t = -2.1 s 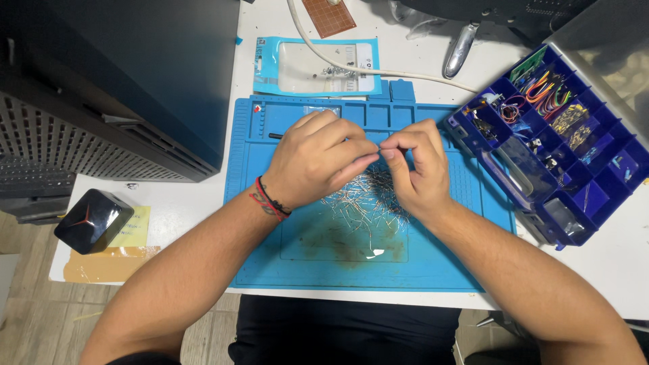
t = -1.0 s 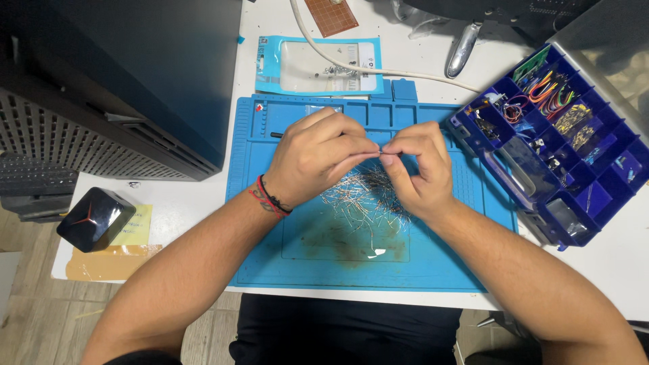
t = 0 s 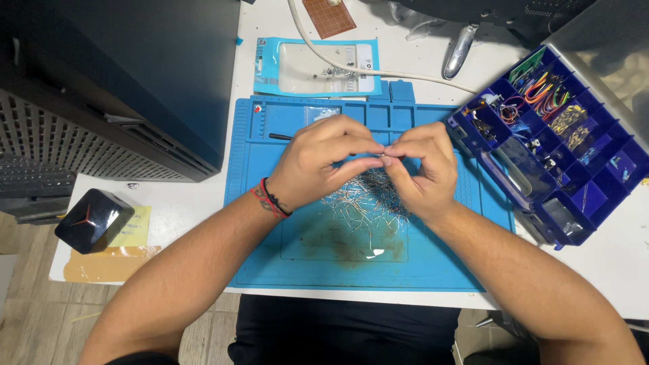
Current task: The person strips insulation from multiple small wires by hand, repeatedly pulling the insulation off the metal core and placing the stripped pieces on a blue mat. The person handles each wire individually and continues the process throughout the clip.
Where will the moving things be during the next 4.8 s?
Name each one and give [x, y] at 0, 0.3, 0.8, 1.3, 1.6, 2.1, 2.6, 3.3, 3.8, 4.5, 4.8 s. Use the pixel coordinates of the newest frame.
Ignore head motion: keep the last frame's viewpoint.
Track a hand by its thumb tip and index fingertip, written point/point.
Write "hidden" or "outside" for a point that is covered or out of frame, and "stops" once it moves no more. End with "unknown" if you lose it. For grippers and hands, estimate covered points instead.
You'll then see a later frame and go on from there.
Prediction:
left hand: [381, 157]/[384, 149] [375, 151]/[381, 151] [378, 158]/[380, 136] [377, 160]/[380, 144] [379, 162]/[379, 151] [383, 171]/[379, 161] [356, 183]/[364, 175] [373, 175]/[366, 173] [386, 185]/[386, 152] [385, 172]/[388, 164] [383, 171]/[386, 168]
right hand: [386, 153]/[388, 150] [385, 152]/[387, 148] [415, 144]/[404, 140] outside/[643, 88] [601, 115]/[595, 90] [578, 93]/[593, 129] [401, 173]/[418, 172] [387, 185]/[390, 171] [392, 158]/[395, 157] [392, 166]/[392, 164] [389, 168]/[392, 167]

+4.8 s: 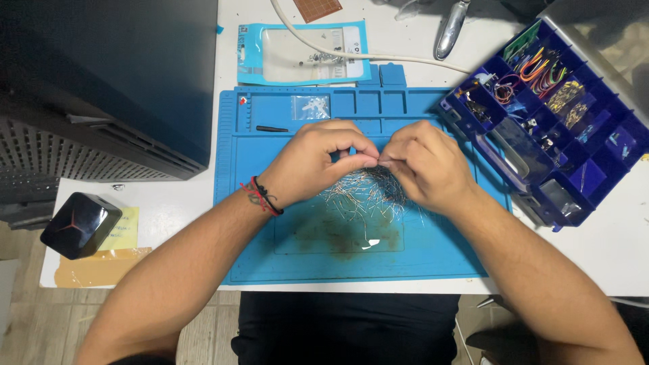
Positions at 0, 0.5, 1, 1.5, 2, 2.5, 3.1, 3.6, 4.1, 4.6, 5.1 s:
thin metal wire: [383, 161] [384, 148] [379, 155] [384, 157] [383, 157] [381, 159] [380, 158] [381, 156] hidden hidden hidden
left hand: [374, 160]/[377, 157] [368, 150]/[367, 150] [371, 154]/[369, 156] [381, 163]/[384, 154] [372, 153]/[375, 156] [373, 154]/[372, 157] [373, 159]/[372, 154] [373, 156]/[372, 155] [381, 163]/[374, 145] [380, 162]/[373, 149] [360, 179]/[366, 170]
right hand: [381, 157]/[384, 155] [399, 146]/[402, 145] [384, 154]/[383, 152] [393, 155]/[393, 151] [381, 160]/[389, 146] [384, 159]/[384, 155] [387, 151]/[386, 150] [387, 151]/[386, 148] [586, 57]/[577, 65] [593, 87]/[620, 45] [452, 126]/[452, 101]

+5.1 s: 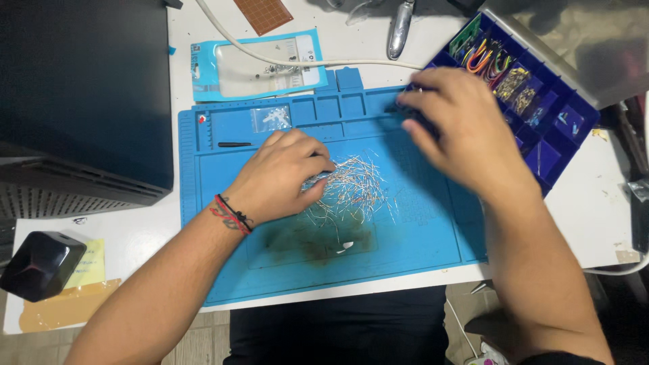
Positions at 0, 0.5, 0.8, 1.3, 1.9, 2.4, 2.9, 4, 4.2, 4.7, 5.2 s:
thin metal wire: hidden hidden [335, 169] [341, 166] [343, 174] [343, 179] [344, 178] [349, 164] [350, 166] stops
left hand: [325, 184]/[330, 173] [321, 177]/[317, 174] [327, 169]/[320, 171] [334, 166]/[337, 162] [338, 171]/[335, 174] [343, 175]/[335, 178] [337, 169]/[330, 176] [339, 166]/[340, 161] [340, 168]/[347, 164] stops
right hand: [404, 123]/[401, 98] [337, 185]/[338, 167] [339, 171]/[342, 165] [343, 169]/[344, 166] [345, 174]/[349, 171] [344, 179]/[350, 179] [349, 179]/[353, 179] [354, 175]/[364, 156] [350, 174]/[353, 158] [345, 172]/[350, 159] [348, 171]/[351, 165]

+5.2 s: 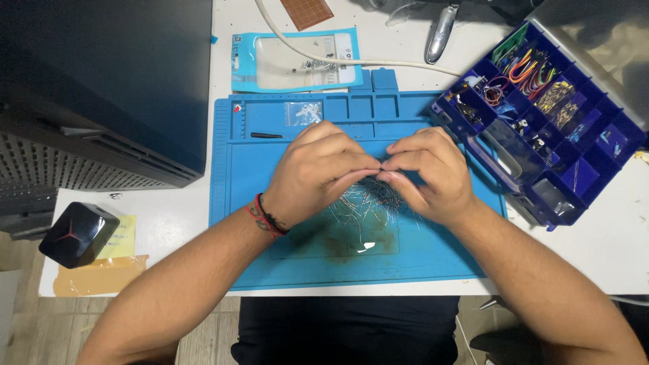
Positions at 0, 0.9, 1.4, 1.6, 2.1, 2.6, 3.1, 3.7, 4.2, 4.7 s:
right hand: [381, 171]/[384, 165] [391, 167]/[394, 157] [393, 163]/[391, 163] [395, 162]/[393, 164] [398, 160]/[395, 164] [369, 179]/[383, 128] [368, 184]/[376, 135] [383, 162]/[377, 147] [380, 166]/[380, 165] [442, 128]/[446, 129]

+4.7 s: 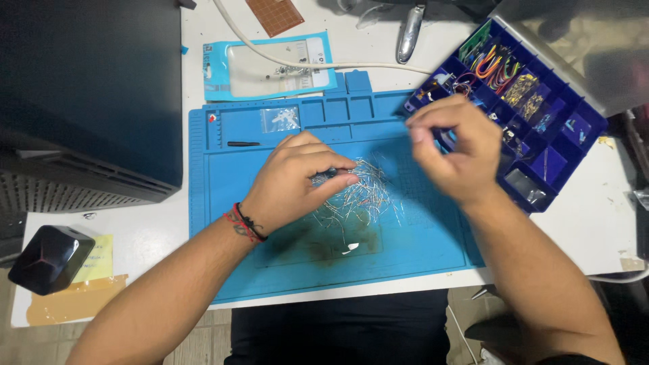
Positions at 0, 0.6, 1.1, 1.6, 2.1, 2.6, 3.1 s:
left hand: [351, 177]/[353, 170] [351, 175]/[353, 173] [323, 146]/[319, 142] [308, 137]/[300, 139] [333, 171]/[328, 158] [336, 182]/[331, 173] [334, 175]/[326, 169]
right hand: [412, 126]/[416, 127] [536, 76]/[550, 53] [464, 86]/[466, 73] [369, 158]/[370, 152] [366, 157]/[373, 154] [361, 162]/[361, 153] [357, 166]/[363, 160]

